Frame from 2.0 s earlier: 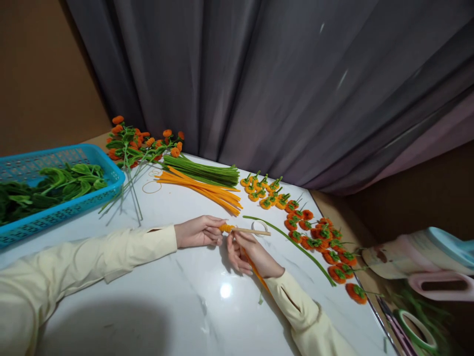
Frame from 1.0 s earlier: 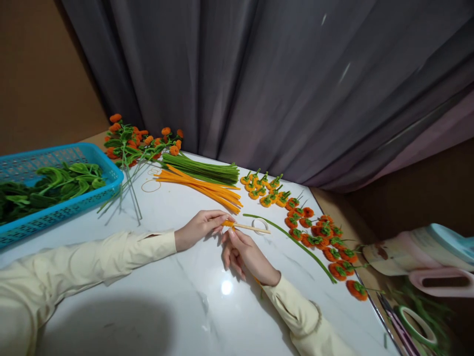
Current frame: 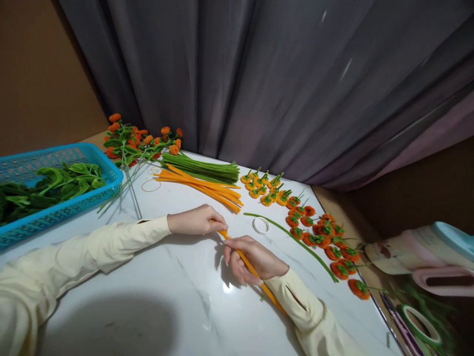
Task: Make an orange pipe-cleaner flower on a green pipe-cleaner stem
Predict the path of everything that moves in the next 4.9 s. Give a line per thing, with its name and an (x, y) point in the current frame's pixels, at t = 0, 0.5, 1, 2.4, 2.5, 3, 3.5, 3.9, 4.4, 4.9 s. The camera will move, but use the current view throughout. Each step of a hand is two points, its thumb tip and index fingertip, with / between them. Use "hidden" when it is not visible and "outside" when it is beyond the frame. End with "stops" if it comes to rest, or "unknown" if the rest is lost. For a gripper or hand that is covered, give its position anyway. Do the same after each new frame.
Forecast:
orange pipe cleaner: (248, 264) (249, 266) (248, 267) (244, 254) (245, 254) (244, 251) (244, 250) (245, 252) (248, 259) (249, 263)
wooden stick: (229, 240) (230, 281) (231, 282) (245, 225) (245, 225) (241, 226) (239, 227) (235, 228) (226, 240) (225, 258)
left hand: (229, 229)/(222, 239) (227, 251)/(219, 261) (225, 251)/(218, 252) (232, 218)/(236, 225) (232, 221)/(236, 227) (228, 224)/(232, 229) (229, 223)/(230, 228) (229, 223)/(228, 227) (228, 233)/(224, 238) (222, 246)/(220, 250)
right hand: (226, 241)/(229, 262) (226, 261)/(241, 279) (231, 261)/(237, 275) (233, 226)/(230, 240) (233, 226)/(231, 240) (231, 227)/(226, 239) (232, 228)/(227, 240) (228, 235)/(222, 249) (231, 245)/(229, 262) (233, 250)/(236, 269)

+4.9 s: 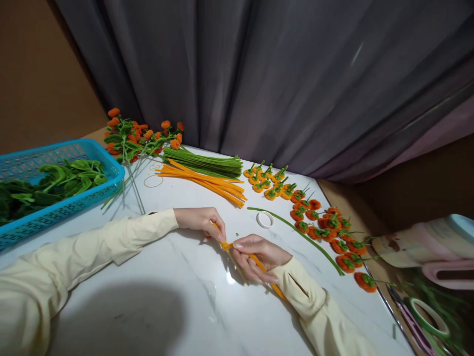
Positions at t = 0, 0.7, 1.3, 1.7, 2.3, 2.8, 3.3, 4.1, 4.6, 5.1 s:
orange pipe cleaner: (253, 258) (251, 247) (250, 244) (248, 248) (248, 252) (255, 254) (255, 254) (247, 244) (248, 255) (251, 252)
wooden stick: (230, 253) (250, 223) (246, 220) (236, 225) (233, 236) (232, 248) (241, 255) (248, 219) (237, 227) (230, 235)
left hand: (226, 241)/(224, 245) (233, 214)/(238, 215) (232, 216)/(235, 219) (231, 217)/(231, 223) (233, 223)/(230, 231) (231, 235)/(228, 242) (229, 231)/(228, 238) (231, 209)/(237, 215) (230, 217)/(230, 221) (227, 220)/(221, 226)
right hand: (237, 245)/(240, 263) (238, 224)/(234, 239) (236, 222)/(224, 234) (232, 235)/(223, 248) (232, 241)/(230, 259) (238, 245)/(245, 260) (239, 244)/(250, 256) (235, 221)/(224, 232) (226, 235)/(224, 253) (232, 239)/(235, 259)

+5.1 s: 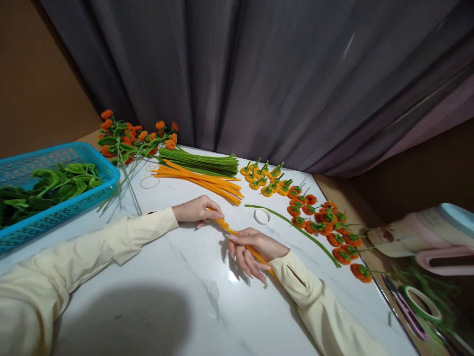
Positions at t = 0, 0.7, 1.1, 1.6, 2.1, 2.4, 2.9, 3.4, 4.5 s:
orange pipe cleaner: (250, 248) (252, 251) (249, 241) (248, 237) (244, 239) (248, 245) (234, 235) (247, 233) (246, 239)
wooden stick: (229, 232) (232, 248) (238, 227) (246, 214) (238, 210) (231, 224) (235, 243) (244, 214) (227, 230)
left hand: (225, 218)/(219, 224) (221, 226)/(220, 233) (226, 215)/(224, 221) (229, 208)/(233, 213) (224, 205)/(226, 208) (225, 213)/(222, 221) (223, 221)/(222, 228) (228, 207)/(232, 209) (221, 216)/(218, 223)
right hand: (230, 236)/(234, 256) (235, 236)/(242, 251) (236, 224)/(239, 237) (238, 214)/(235, 227) (233, 217)/(230, 235) (233, 228)/(234, 247) (238, 232)/(246, 246) (238, 215)/(235, 228) (236, 232)/(238, 246)

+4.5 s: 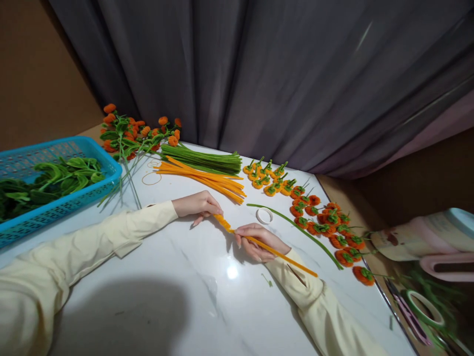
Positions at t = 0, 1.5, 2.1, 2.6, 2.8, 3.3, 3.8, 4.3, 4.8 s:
orange pipe cleaner: (247, 238) (237, 220) (238, 232) (244, 213) (243, 212) (230, 224) (235, 226) (243, 211) (232, 220)
wooden stick: (228, 228) (235, 215) (234, 233) (246, 211) (244, 210) (228, 221) (236, 227) (245, 211) (231, 219)
left hand: (223, 214)/(220, 221) (224, 203)/(224, 210) (224, 213)/(219, 219) (230, 201)/(231, 209) (229, 203)/(233, 207) (221, 207)/(214, 215) (224, 209)/(217, 210) (232, 201)/(229, 211) (224, 206)/(218, 215)
right hand: (238, 231)/(239, 245) (238, 223)/(236, 235) (242, 233)/(248, 244) (243, 217)/(241, 228) (242, 214)/(237, 224) (235, 226)/(232, 238) (242, 229)/(247, 240) (243, 214)/(242, 224) (236, 223)/(230, 235)

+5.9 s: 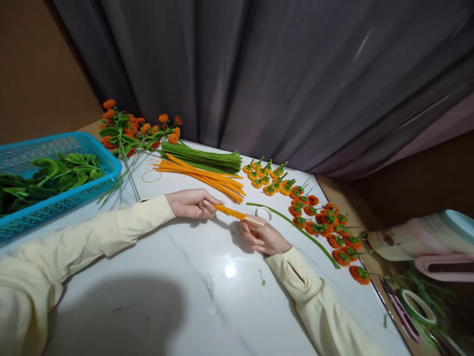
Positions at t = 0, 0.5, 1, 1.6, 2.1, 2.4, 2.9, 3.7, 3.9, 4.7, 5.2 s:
orange pipe cleaner: (236, 214) (239, 208) (233, 205) (224, 222) (235, 210) (236, 204) (228, 208) (229, 225) (232, 208) (240, 206) (238, 206)
wooden stick: (240, 216) (243, 209) (234, 205) (225, 223) (241, 213) (239, 205) (229, 209) (234, 230) (239, 211) (242, 206) (239, 206)
left hand: (223, 206)/(220, 202) (233, 199)/(222, 209) (224, 198)/(223, 205) (221, 207)/(204, 208) (229, 201)/(219, 202) (227, 197)/(223, 205) (222, 199)/(211, 209) (222, 212)/(213, 212) (224, 203)/(217, 201) (226, 207)/(234, 205) (221, 208)/(229, 207)
right hand: (242, 221)/(247, 231) (243, 214)/(240, 221) (240, 220)/(243, 228) (244, 229)/(249, 240) (242, 220)/(246, 229) (243, 213)/(245, 221) (236, 220)/(231, 227) (244, 230)/(248, 241) (246, 217)/(248, 226) (248, 209)/(246, 218) (243, 208)/(240, 215)

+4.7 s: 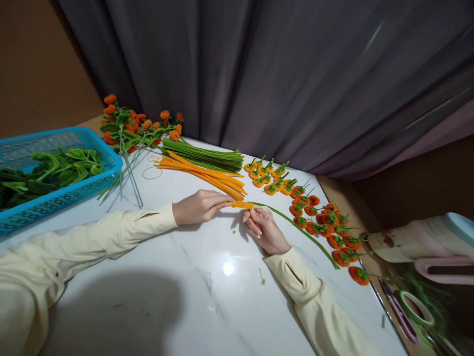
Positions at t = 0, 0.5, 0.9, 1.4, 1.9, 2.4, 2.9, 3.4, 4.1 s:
orange pipe cleaner: (241, 205) (239, 205) (233, 209) (225, 222) (235, 204) (236, 203) (234, 206) (235, 217) (231, 220)
wooden stick: (244, 205) (240, 205) (236, 210) (226, 224) (240, 205) (240, 204) (238, 207) (238, 219) (235, 224)
left hand: (227, 205)/(235, 204) (222, 206)/(230, 205) (223, 201)/(221, 213) (224, 213)/(207, 211) (220, 201)/(219, 198) (228, 196)/(221, 201) (231, 196)/(221, 207) (222, 211)/(228, 215) (224, 207)/(224, 216)
right hand: (249, 208)/(247, 217) (244, 207)/(241, 214) (247, 219)/(245, 214) (237, 221)/(244, 219) (253, 210)/(255, 202) (253, 208)/(254, 202) (251, 208)/(251, 210) (246, 220)/(246, 212) (244, 229)/(243, 220)

